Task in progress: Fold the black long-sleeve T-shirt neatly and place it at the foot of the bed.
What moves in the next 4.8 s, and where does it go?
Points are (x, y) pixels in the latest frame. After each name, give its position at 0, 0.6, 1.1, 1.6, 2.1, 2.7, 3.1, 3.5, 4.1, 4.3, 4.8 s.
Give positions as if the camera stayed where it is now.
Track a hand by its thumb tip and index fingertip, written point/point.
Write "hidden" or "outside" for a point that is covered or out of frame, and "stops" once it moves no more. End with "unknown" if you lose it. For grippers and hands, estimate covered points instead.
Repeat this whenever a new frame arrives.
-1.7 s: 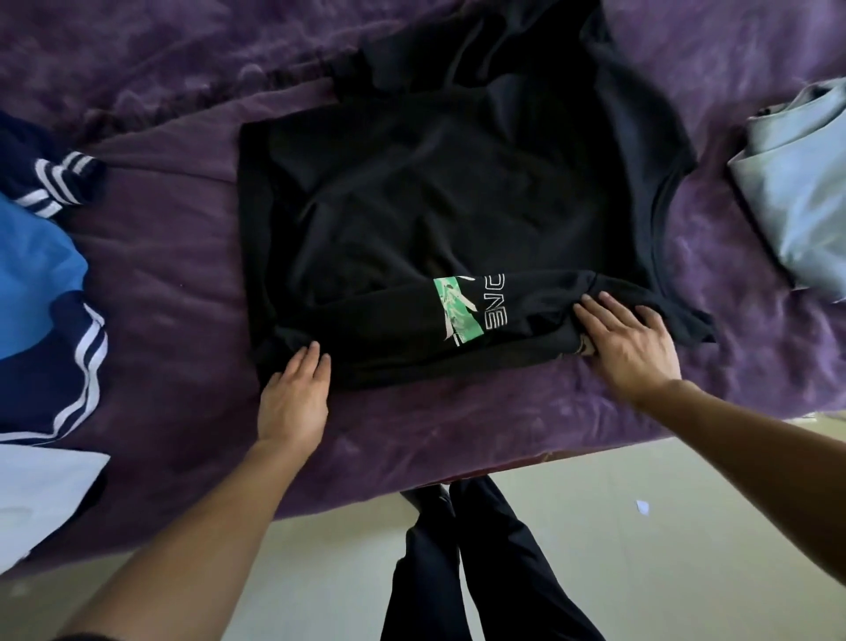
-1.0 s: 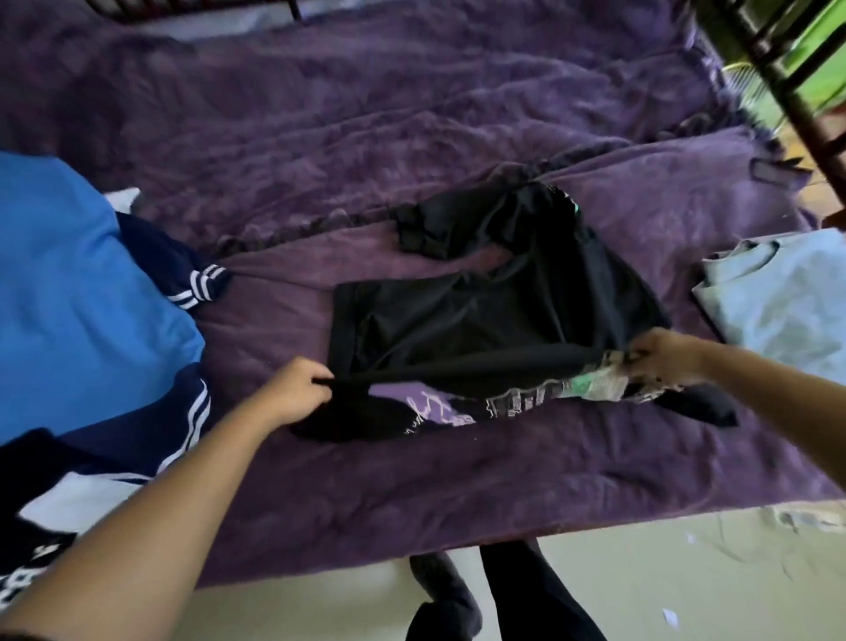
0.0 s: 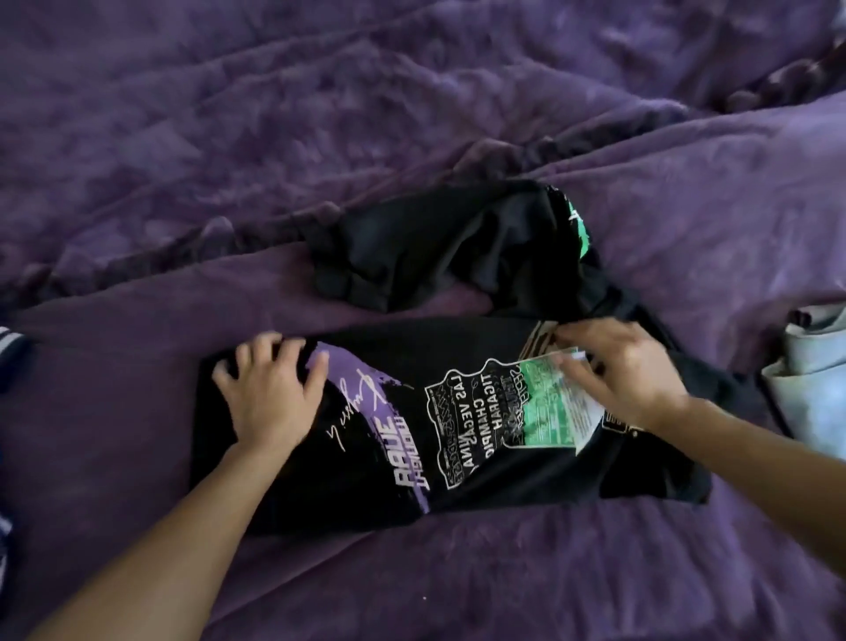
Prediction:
black long-sleeve T-shirt: (456, 390) (464, 392) (429, 440) (431, 434) (302, 473) (329, 444) (306, 458) (134, 491) (189, 458) (112, 487) (188, 458)
left hand: (325, 351)/(300, 340) (204, 351)/(224, 329) (309, 435)/(294, 379) (451, 462)/(473, 421) (209, 460)/(219, 436) (383, 482)/(377, 428) (329, 434)/(335, 401) (67, 527)/(92, 501) (235, 472)/(232, 417) (232, 537)/(219, 450) (225, 500)/(240, 431)
right hand: (555, 350)/(555, 328) (612, 370)/(606, 358) (554, 381)/(566, 328) (613, 378)/(637, 362) (308, 445)/(346, 374) (461, 392)/(488, 331) (441, 396)/(481, 366) (206, 489)/(216, 435) (275, 400)/(273, 350) (236, 487)/(243, 395) (328, 498)/(279, 443)

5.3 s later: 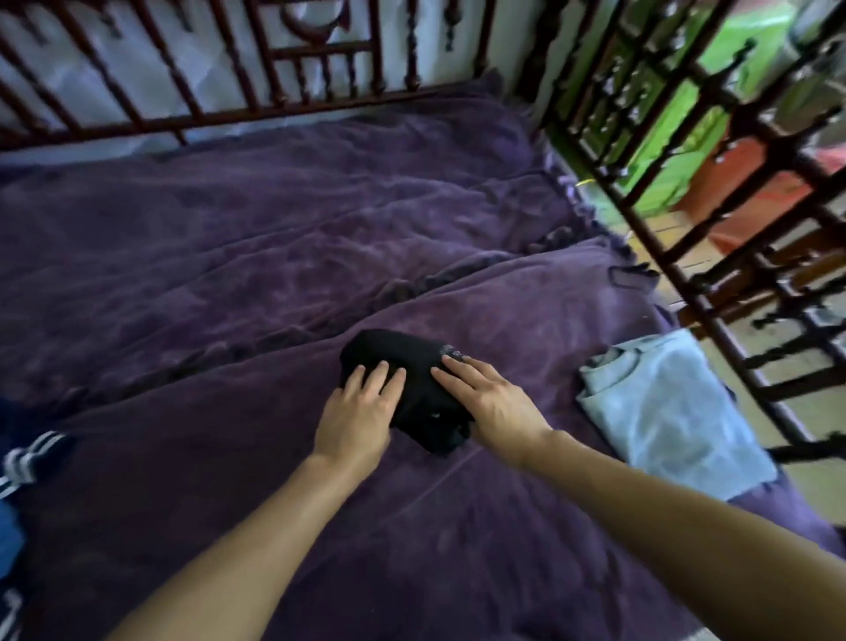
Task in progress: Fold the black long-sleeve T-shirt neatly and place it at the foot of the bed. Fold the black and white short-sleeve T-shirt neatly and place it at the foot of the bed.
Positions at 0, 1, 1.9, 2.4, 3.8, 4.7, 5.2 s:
black long-sleeve T-shirt: (412, 383) (629, 284) (621, 289) stops
left hand: (377, 416)/(399, 359) (619, 281)/(615, 254) (500, 442)/(492, 439) outside outside unknown
right hand: (470, 415)/(433, 362) (661, 299)/(660, 273) (591, 421)/(584, 414) outside unknown

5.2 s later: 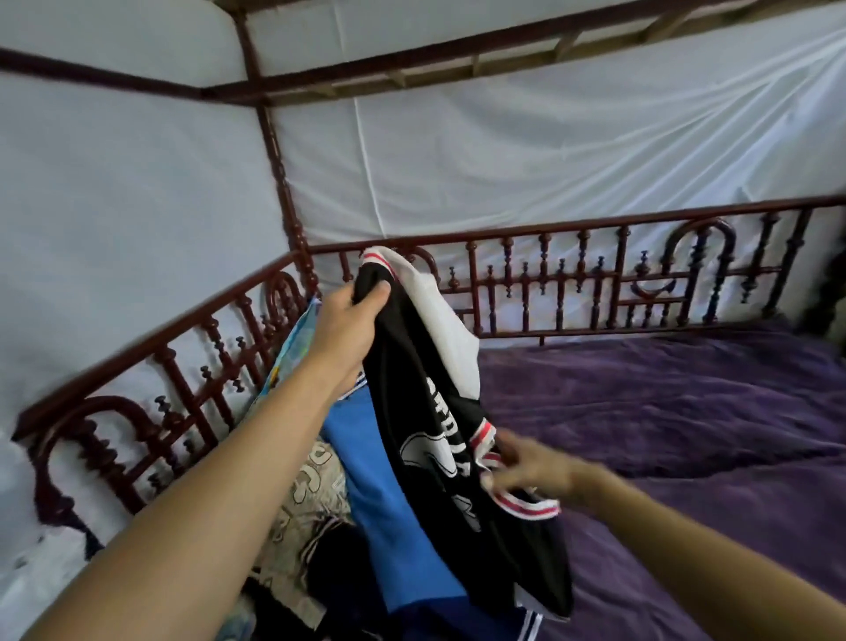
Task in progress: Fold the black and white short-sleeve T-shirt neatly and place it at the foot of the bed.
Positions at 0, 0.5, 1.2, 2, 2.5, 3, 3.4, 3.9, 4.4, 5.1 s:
black and white number 23 T-shirt: (449, 449) (418, 503) (560, 491) (458, 430) (390, 442) (552, 534) (763, 547) (789, 601) (757, 581) (749, 582)
left hand: (387, 285)/(395, 293) (339, 426)/(317, 374) (463, 423)/(437, 427) (411, 371)/(401, 353) (376, 322)/(368, 320) (545, 388)/(554, 392) (725, 448)/(731, 450) (721, 483)/(716, 480) (584, 530)/(572, 525) outside/(580, 631)
right hand: (479, 493)/(466, 452) (473, 374)/(463, 375) (611, 356)/(644, 347) (595, 354)/(614, 350) (529, 414)/(554, 427) (721, 597)/(752, 624) outside outside (762, 527)/(772, 521) outside

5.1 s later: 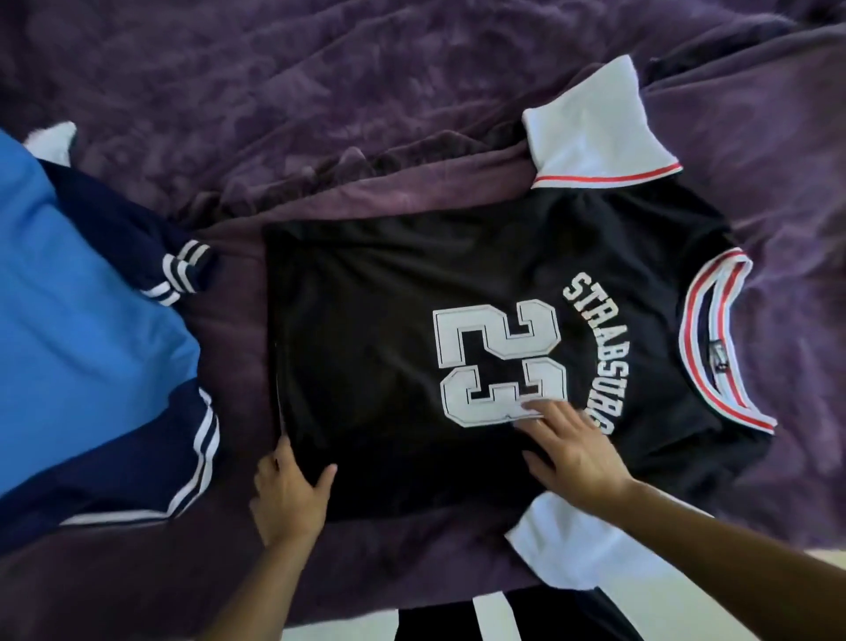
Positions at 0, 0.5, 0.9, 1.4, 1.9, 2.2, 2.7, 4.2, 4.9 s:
black and white number 23 T-shirt: (502, 357) (503, 359) (495, 381) (525, 304) (496, 278) (502, 280) (495, 282) (413, 288) (412, 291)
left hand: (334, 466)/(285, 439) (386, 520)/(384, 463) (347, 529)/(359, 515) (299, 315)/(301, 294) (323, 304)/(322, 252) (367, 259)/(366, 223) (439, 290)/(444, 260) (452, 337)/(443, 295) (411, 306)/(413, 266)
right hand: (535, 463)/(522, 426) (618, 578)/(579, 514) (659, 541)/(666, 566) (649, 110)/(646, 139) (614, 179)/(623, 141) (646, 164)/(688, 137) (645, 107)/(638, 88) (484, 248)/(476, 207) (495, 255)/(502, 252)

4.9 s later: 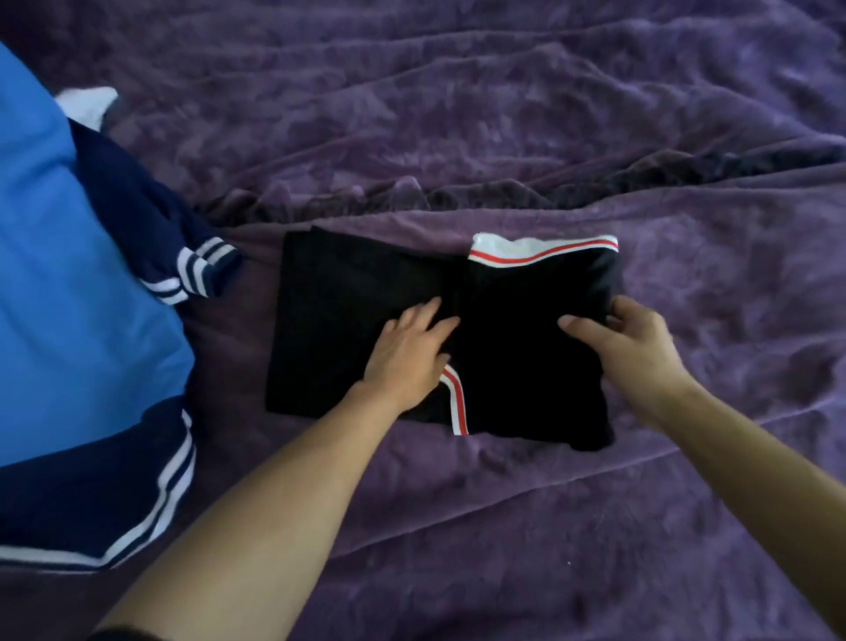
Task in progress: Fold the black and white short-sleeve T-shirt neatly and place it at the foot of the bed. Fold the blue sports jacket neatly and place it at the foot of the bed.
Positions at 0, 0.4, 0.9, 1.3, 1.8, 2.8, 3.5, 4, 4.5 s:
black and white number 23 T-shirt: (449, 337) (359, 330) (361, 326) (367, 315) (448, 337) outside outside outside hidden
left hand: (444, 352)/(454, 309) (213, 377)/(218, 351) (347, 405)/(338, 338) (316, 398)/(334, 324) (378, 367)/(420, 319) outside outside outside outside
right hand: (560, 318)/(569, 317) (299, 319)/(307, 301) (341, 281)/(336, 240) (396, 423)/(385, 340) (537, 386)/(488, 324) outside outside outside outside

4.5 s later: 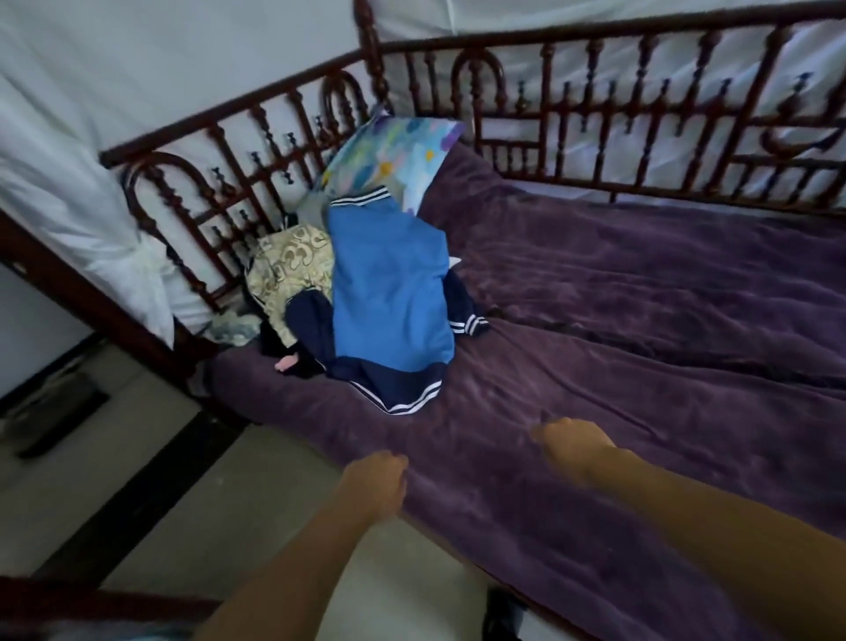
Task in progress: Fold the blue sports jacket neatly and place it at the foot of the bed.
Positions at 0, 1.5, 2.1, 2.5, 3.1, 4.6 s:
blue sports jacket: (386, 297) (330, 254) (399, 281) (430, 296) (441, 298) (449, 353)
left hand: (402, 473)/(401, 465) (283, 294)/(285, 297) (343, 321)/(348, 323) (377, 360)/(389, 353) (381, 382)/(395, 373) (399, 397)/(415, 392)
right hand: (543, 447)/(535, 440) (399, 263)/(406, 265) (466, 367)/(479, 371) (449, 334)/(453, 323) (438, 332)/(452, 327) (526, 434)/(539, 440)

